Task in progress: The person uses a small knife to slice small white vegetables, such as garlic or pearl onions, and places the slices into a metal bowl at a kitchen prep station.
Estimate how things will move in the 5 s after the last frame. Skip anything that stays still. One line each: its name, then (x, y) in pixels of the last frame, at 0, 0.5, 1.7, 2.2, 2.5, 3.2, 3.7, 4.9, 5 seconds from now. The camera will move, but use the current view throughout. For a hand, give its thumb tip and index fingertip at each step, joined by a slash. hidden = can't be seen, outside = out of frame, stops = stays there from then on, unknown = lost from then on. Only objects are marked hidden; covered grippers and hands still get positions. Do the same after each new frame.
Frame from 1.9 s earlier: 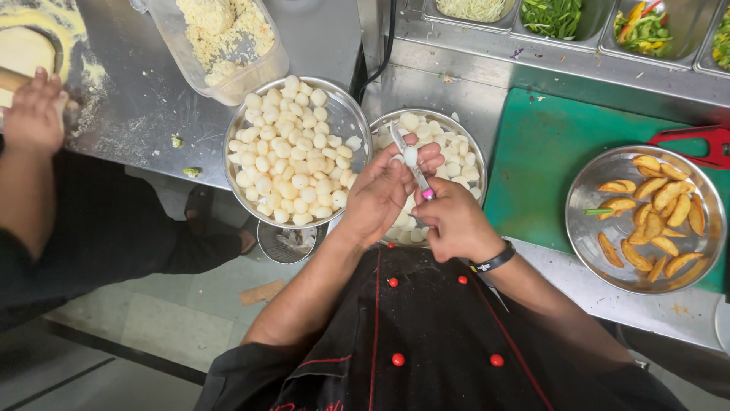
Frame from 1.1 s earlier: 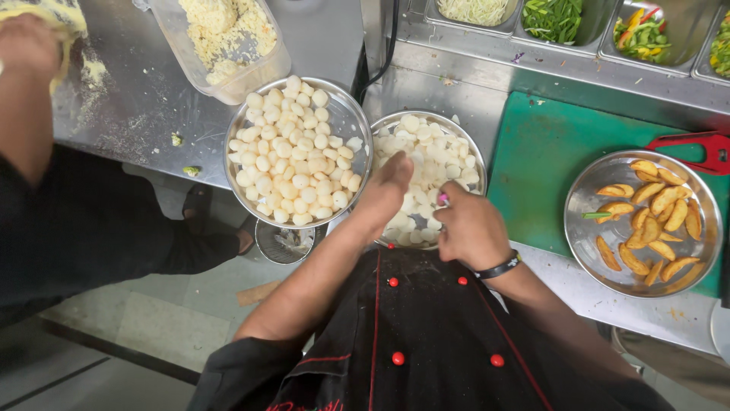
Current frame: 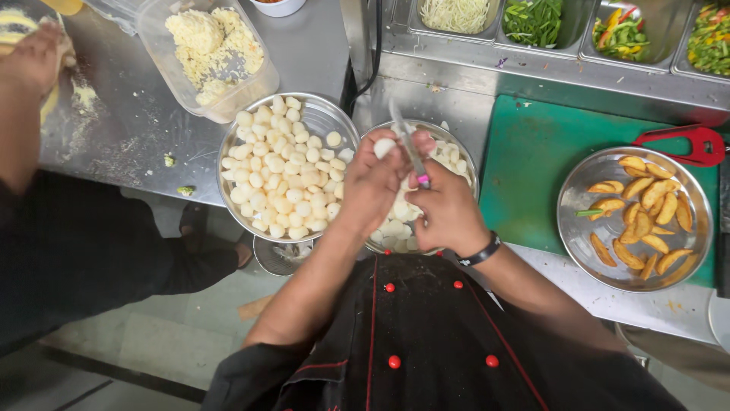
small knife with pink handle: (411, 151) (395, 162) (400, 163) (422, 177) (431, 176) (408, 152) (408, 148) (399, 180) (407, 181)
small white vegetable: (384, 147) (388, 155) (402, 150) (421, 169) hidden hidden hidden hidden hidden
small white vegetable: hidden hidden hidden hidden hidden (397, 148) (397, 154) (405, 163) (408, 161)
left hand: (392, 148)/(396, 134) (382, 153)/(403, 144) (385, 159)/(414, 147) (406, 167)/(393, 152) (335, 138)/(326, 122) (377, 141)/(406, 135) (383, 150)/(409, 140) (391, 155)/(407, 142) (387, 156)/(394, 143)
right hand: (422, 216)/(410, 200) (411, 226)/(396, 212) (417, 226)/(405, 216) (436, 240)/(427, 226) (449, 215)/(452, 199) (421, 216)/(407, 201) (419, 215)/(411, 206) (418, 243)/(411, 229) (422, 242)/(413, 228)

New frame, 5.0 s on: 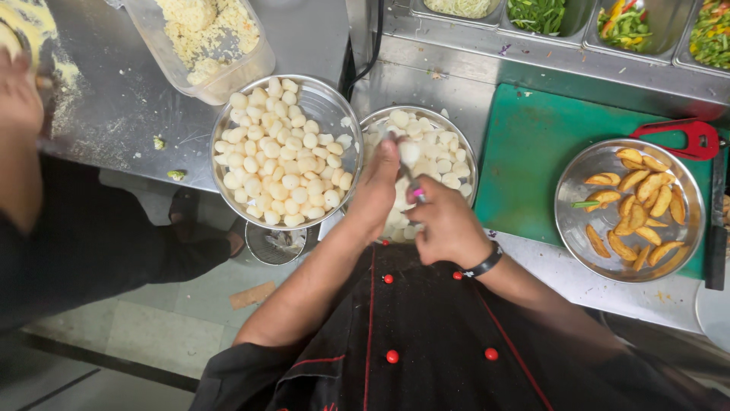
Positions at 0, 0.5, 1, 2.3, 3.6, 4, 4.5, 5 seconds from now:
small knife with pink handle: (407, 172) (425, 163) (417, 146) (405, 150) (424, 146) (411, 151) (391, 172) (409, 151)
left hand: (388, 146)/(394, 134) (344, 152)/(334, 136) (411, 160)/(423, 150) (386, 149)/(406, 143) (397, 155)/(398, 139) (401, 156)/(394, 140) (385, 138)/(414, 139) (384, 149)/(408, 141)
right hand: (421, 235)/(412, 221) (443, 218)/(439, 211) (424, 212)/(414, 196) (418, 217)/(408, 207) (427, 211)/(416, 198) (418, 215)/(407, 203) (412, 229)/(403, 220) (417, 216)/(406, 207)

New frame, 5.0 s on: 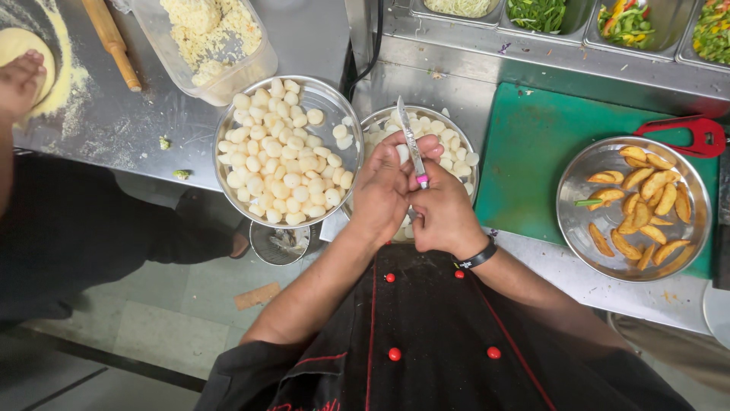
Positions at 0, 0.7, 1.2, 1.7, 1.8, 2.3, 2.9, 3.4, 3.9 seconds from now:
small knife with pink handle: (412, 148) (430, 166) (421, 139) (416, 138) (416, 138) (415, 146) (406, 149) stops
left hand: (386, 147)/(411, 138) (356, 132)/(343, 113) (392, 137)/(409, 133) (398, 143)/(418, 130) (400, 144)/(419, 131) (391, 143)/(418, 137) (391, 141)/(413, 134) (392, 143)/(415, 137) (398, 136)/(412, 129)
right hand: (420, 213)/(409, 205) (444, 219)/(441, 214) (427, 203)/(415, 189) (419, 208)/(406, 195) (418, 207)/(406, 195) (420, 215)/(411, 206) (419, 215)/(405, 202) (418, 216)/(405, 207) (419, 220)/(414, 210)

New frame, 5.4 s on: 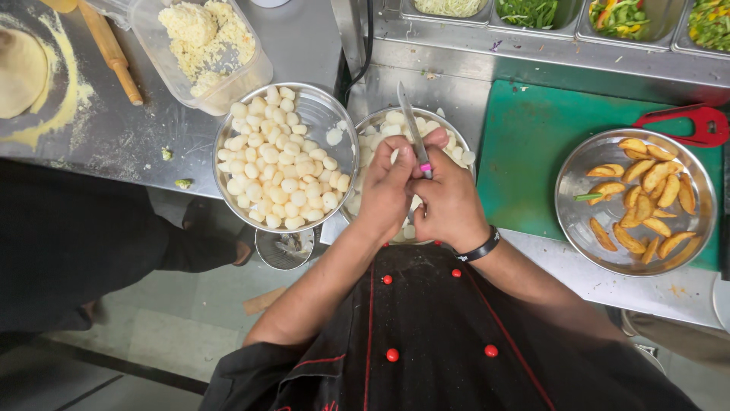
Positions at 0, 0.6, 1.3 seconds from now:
small white vegetable: (397, 155) (399, 148) (401, 140)
left hand: (405, 149)/(412, 151) (387, 146)/(419, 137) (384, 145)/(419, 135)
right hand: (420, 204)/(410, 189) (419, 212)/(409, 199) (419, 213)/(410, 205)

